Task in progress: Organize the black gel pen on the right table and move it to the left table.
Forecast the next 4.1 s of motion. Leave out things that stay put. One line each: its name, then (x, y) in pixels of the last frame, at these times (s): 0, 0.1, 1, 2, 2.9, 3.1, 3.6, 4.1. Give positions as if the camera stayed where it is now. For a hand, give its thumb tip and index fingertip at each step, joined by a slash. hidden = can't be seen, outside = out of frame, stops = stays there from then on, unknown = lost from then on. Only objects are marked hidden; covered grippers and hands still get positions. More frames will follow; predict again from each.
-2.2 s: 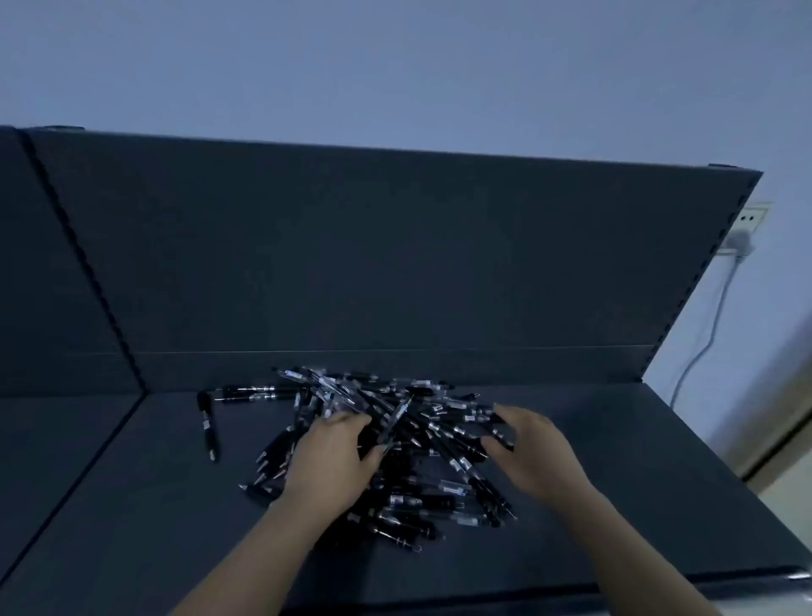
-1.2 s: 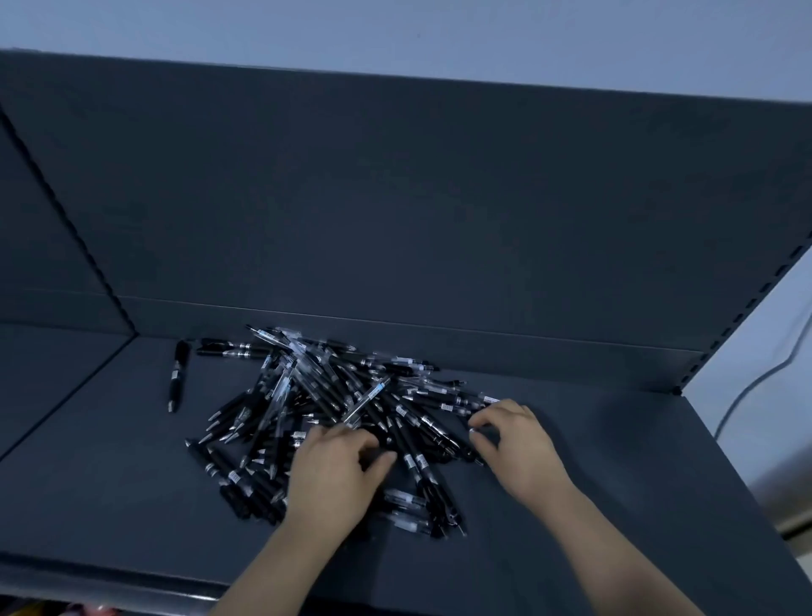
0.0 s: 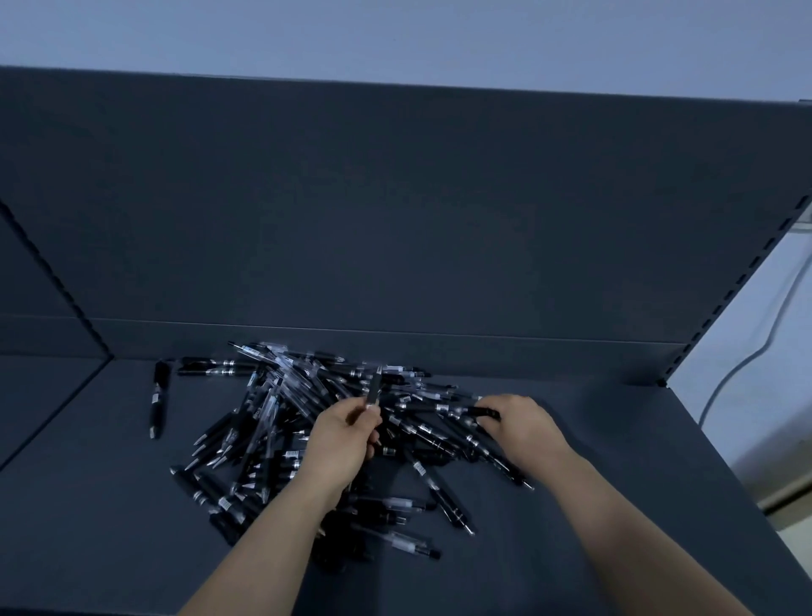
bunch of black gel pens: (373, 394) (373, 394) (424, 413) (348, 424) (331, 428) (323, 427) (292, 411) (277, 413)
left hand: (375, 408)/(382, 404) (377, 413)/(382, 401) (415, 424)/(420, 436) (357, 441)/(360, 458) (342, 447)/(347, 471) (336, 441)/(338, 471) (307, 423)/(304, 457) (292, 427)/(293, 443)
right hand: (481, 414)/(471, 410) (481, 420)/(472, 420) (462, 435)/(452, 426) (497, 467)/(495, 472) (469, 446)/(479, 454) (434, 442)/(454, 453) (445, 423)/(449, 434) (434, 441)/(440, 442)

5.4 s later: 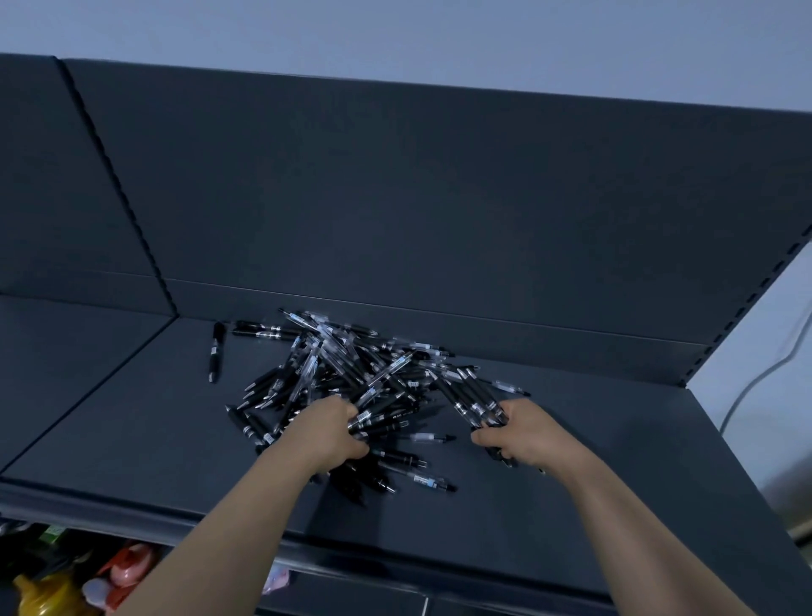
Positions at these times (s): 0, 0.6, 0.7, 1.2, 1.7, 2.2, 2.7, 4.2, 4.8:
bunch of black gel pens: (374, 414) (387, 413) (389, 408) (376, 371) (388, 376) (418, 410) (431, 403) (497, 391) (476, 404)
left hand: (365, 446)/(347, 438) (379, 442)/(363, 421) (385, 434)/(365, 421) (387, 388)/(384, 394) (402, 392)/(400, 397) (443, 391)/(439, 410) (457, 422)/(450, 416) (413, 384)/(417, 391) (433, 352)/(429, 368)
right hand: (473, 439)/(490, 433) (485, 437)/(512, 432) (487, 437)/(513, 430) (485, 432)/(495, 426) (486, 412)/(469, 402) (473, 402)/(442, 395) (473, 405)/(454, 389) (480, 363)/(478, 367) (451, 371)/(446, 377)

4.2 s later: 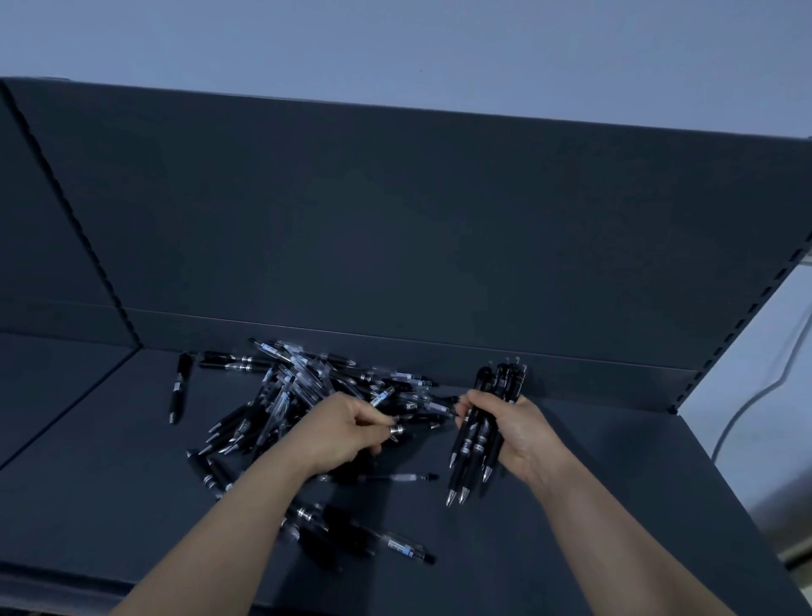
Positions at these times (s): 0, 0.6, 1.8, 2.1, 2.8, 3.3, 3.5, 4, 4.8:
bunch of black gel pens: (482, 429) (460, 446) (201, 462) outside outside outside outside outside outside
left hand: (390, 425)/(395, 433) (412, 390)/(409, 406) (247, 437)/(261, 437) (23, 461)/(49, 453) outside outside outside outside outside
right hand: (463, 398)/(461, 402) (432, 409)/(427, 415) (249, 399)/(234, 417) (35, 424)/outside outside outside outside outside outside

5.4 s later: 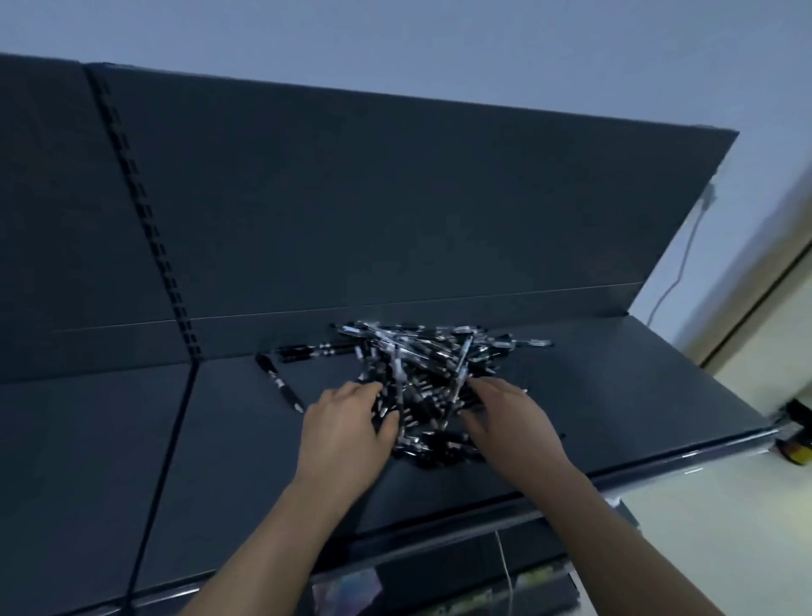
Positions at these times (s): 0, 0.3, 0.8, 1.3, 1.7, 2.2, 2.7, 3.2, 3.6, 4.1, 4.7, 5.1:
bunch of clear-barrel black gel pens: hidden hidden hidden hidden hidden (484, 319) (443, 340) (445, 344) (419, 342) (432, 325) (419, 329) (431, 329)
left hand: (395, 401)/(383, 384) (454, 378)/(439, 367) (407, 331)/(410, 315) (415, 303)/(417, 299) (443, 345)/(434, 340) (424, 339)/(423, 334) (373, 332)/(369, 328) (388, 338)/(385, 331) (366, 350)/(360, 349) (388, 344)/(375, 348) (355, 334)/(354, 333) (373, 339)/(370, 333)
right hand: (466, 404)/(469, 387) (519, 382)/(519, 355) (502, 346)/(489, 337) (499, 336)/(486, 333) (510, 340)/(499, 339) (499, 328)/(499, 336) (446, 344)/(455, 349) (453, 345)/(469, 346) (416, 354)/(426, 350) (428, 337)/(444, 344) (425, 349)/(430, 347) (433, 350)/(444, 354)

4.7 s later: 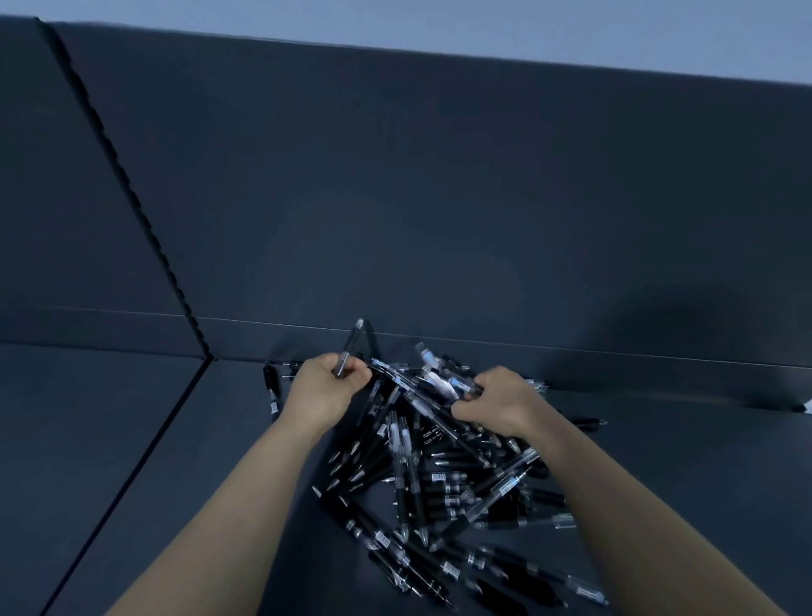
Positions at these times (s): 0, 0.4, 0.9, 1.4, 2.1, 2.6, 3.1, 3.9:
bunch of clear-barrel black gel pens: (453, 380) (468, 384) (475, 390) (464, 385) (497, 381) (496, 407) (532, 430) (530, 464)
left hand: (369, 370)/(368, 370) (391, 380)/(391, 370) (401, 380)/(404, 365) (368, 360)/(378, 365) (391, 379)/(389, 374) (413, 444)/(383, 456) (434, 466)/(392, 479) (418, 477)/(402, 492)
right hand: (454, 409)/(462, 408) (463, 414)/(479, 421) (479, 422)/(498, 422) (450, 411)/(468, 409) (494, 408)/(508, 414) (494, 440)/(522, 444) (531, 459)/(562, 461) (538, 509)/(544, 484)

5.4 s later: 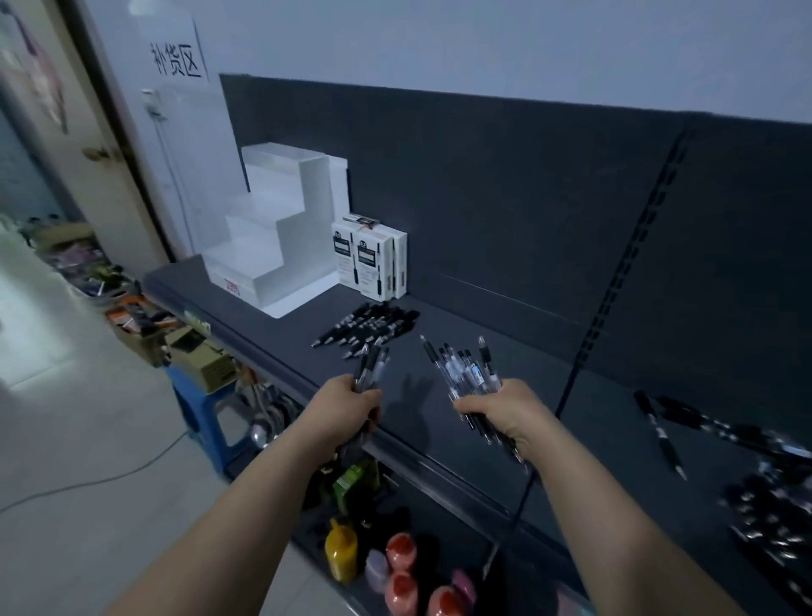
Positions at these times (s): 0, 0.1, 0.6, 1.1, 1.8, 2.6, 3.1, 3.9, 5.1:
bunch of clear-barrel black gel pens: (472, 385) (453, 374) (448, 335) (478, 358) stops
left hand: (378, 392)/(372, 409) (350, 381)/(345, 393) (374, 332)/(372, 336) (450, 345)/(446, 348) (425, 341)/(419, 324) (454, 348)/(457, 345) (450, 346)/(449, 347) (719, 491)/(718, 442) outside
right hand: (455, 408)/(464, 404) (430, 393)/(439, 390) (421, 338)/(428, 340) (462, 358)/(479, 361) (437, 360)/(493, 343) (480, 358)/(486, 354) (479, 354)/(520, 348) (790, 547)/outside outside

